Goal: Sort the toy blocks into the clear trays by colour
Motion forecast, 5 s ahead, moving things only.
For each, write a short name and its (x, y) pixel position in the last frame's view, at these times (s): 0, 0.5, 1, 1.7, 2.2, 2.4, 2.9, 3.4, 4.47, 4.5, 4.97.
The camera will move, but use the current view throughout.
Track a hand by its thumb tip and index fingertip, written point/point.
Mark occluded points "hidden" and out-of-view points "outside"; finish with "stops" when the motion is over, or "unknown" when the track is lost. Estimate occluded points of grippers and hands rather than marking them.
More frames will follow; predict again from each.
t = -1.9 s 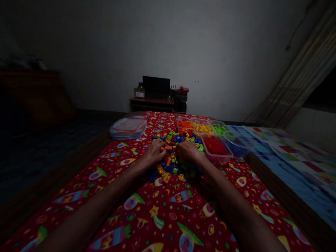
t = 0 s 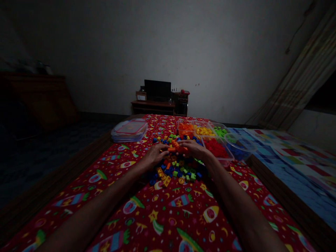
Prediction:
bunch of orange toy blocks: (178, 149) (175, 144) (179, 143) (185, 143) (183, 138) (187, 120) (185, 128) hidden hidden hidden hidden
left hand: (168, 152)/(170, 149) (170, 154)/(170, 157) (171, 152)/(171, 153) (155, 144)/(157, 143) (154, 146)/(157, 145) (154, 147)/(157, 146) (155, 150)/(158, 148) (156, 151)/(159, 150) (162, 154)/(164, 154) (162, 154)/(164, 153) (164, 156)/(164, 156)
right hand: (179, 146)/(174, 146) (173, 150)/(175, 155) unknown

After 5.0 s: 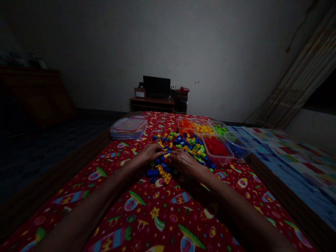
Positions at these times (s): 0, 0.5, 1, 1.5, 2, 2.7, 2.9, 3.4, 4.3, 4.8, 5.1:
bunch of orange toy blocks: hidden (173, 157) (175, 154) (177, 152) (175, 152) (173, 152) (177, 152) (183, 147) (185, 147) (185, 148) (182, 149)
left hand: (164, 153)/(164, 154) (162, 146)/(164, 143) (167, 150)/(168, 149) (164, 160)/(167, 162) unknown
right hand: (173, 162)/(170, 163) (178, 157)/(177, 160) (172, 153)/(172, 153) (179, 153)/(178, 155) (169, 159)/(171, 158) (173, 153)/(175, 157) (178, 147)/(181, 152) (182, 145)/(179, 145) (183, 132)/(182, 140) (176, 142)/(183, 148) (177, 143)/(181, 148)

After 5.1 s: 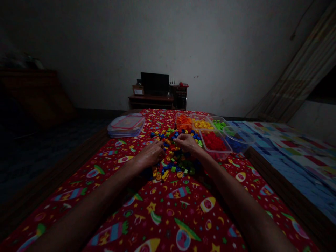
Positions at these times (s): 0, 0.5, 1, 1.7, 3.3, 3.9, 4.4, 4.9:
bunch of orange toy blocks: (179, 145) (176, 146) (173, 148) (175, 145) (181, 118) hidden hidden hidden
pile of mixed-colour toy blocks: (174, 153) (174, 153) (174, 153) (174, 153) (174, 153) (174, 153) (169, 158) (172, 159)
left hand: (163, 157)/(163, 160) (161, 157)/(162, 158) (159, 158)/(157, 158) (168, 145)/(166, 146) (150, 141)/(153, 145) (148, 140)/(153, 142) (146, 139)/(149, 137) (163, 145)/(168, 142)
right hand: (173, 140)/(178, 144) (175, 148)/(176, 148) (173, 147)/(174, 148) (172, 138)/(174, 141) unknown

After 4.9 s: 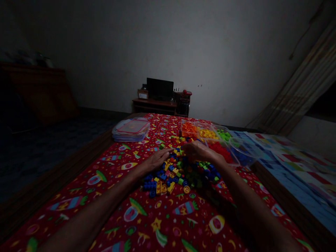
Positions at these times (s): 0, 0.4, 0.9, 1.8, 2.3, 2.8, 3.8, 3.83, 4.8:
small orange toy block: hidden hidden hidden hidden hidden (159, 154) (175, 154) (176, 154) (190, 126)
left hand: (169, 153)/(174, 150) (173, 161)/(174, 162) (176, 152)/(172, 153) (156, 162)/(160, 162) (157, 159)/(154, 159) (162, 160)/(157, 162) (177, 156)/(172, 159) (178, 156)/(172, 159) (162, 149)/(159, 155)
right hand: (188, 154)/(181, 155) (189, 147)/(183, 148) (177, 157)/(173, 152) (182, 158)/(179, 158) (179, 158)/(175, 154) (177, 158)/(173, 153) (172, 159)/(172, 154) (173, 159)/(172, 154) (193, 122)/(192, 120)

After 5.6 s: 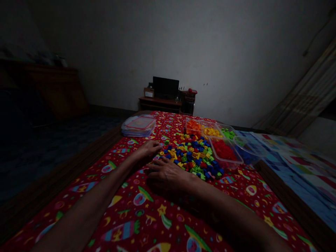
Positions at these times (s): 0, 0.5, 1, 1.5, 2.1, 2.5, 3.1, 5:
left hand: (165, 147)/(158, 153) (165, 148)/(162, 151) (165, 161)/(161, 163) (171, 157)/(172, 155) (172, 162)/(175, 163) (173, 158)/(172, 157) (173, 156)/(171, 154) (159, 140)/(161, 146)
right hand: (153, 185)/(150, 181) (186, 155)/(184, 154) (190, 147)/(189, 151) (194, 146)/(191, 148) (194, 146)/(192, 149) (186, 150)/(185, 153) (172, 167)/(171, 162) (187, 132)/(185, 135)

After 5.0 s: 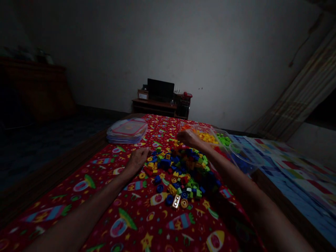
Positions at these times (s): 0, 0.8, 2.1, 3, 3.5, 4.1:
left hand: (149, 148)/(152, 154) (164, 160)/(166, 154) (158, 173)/(152, 174) (168, 160)/(165, 157) (164, 165)/(165, 162) (166, 162)/(165, 159)
right hand: (181, 139)/(179, 142) (181, 153)/(182, 159) (183, 153)/(180, 156) (191, 149)/(190, 154) (222, 145)/(219, 146) (184, 167)/(181, 163)

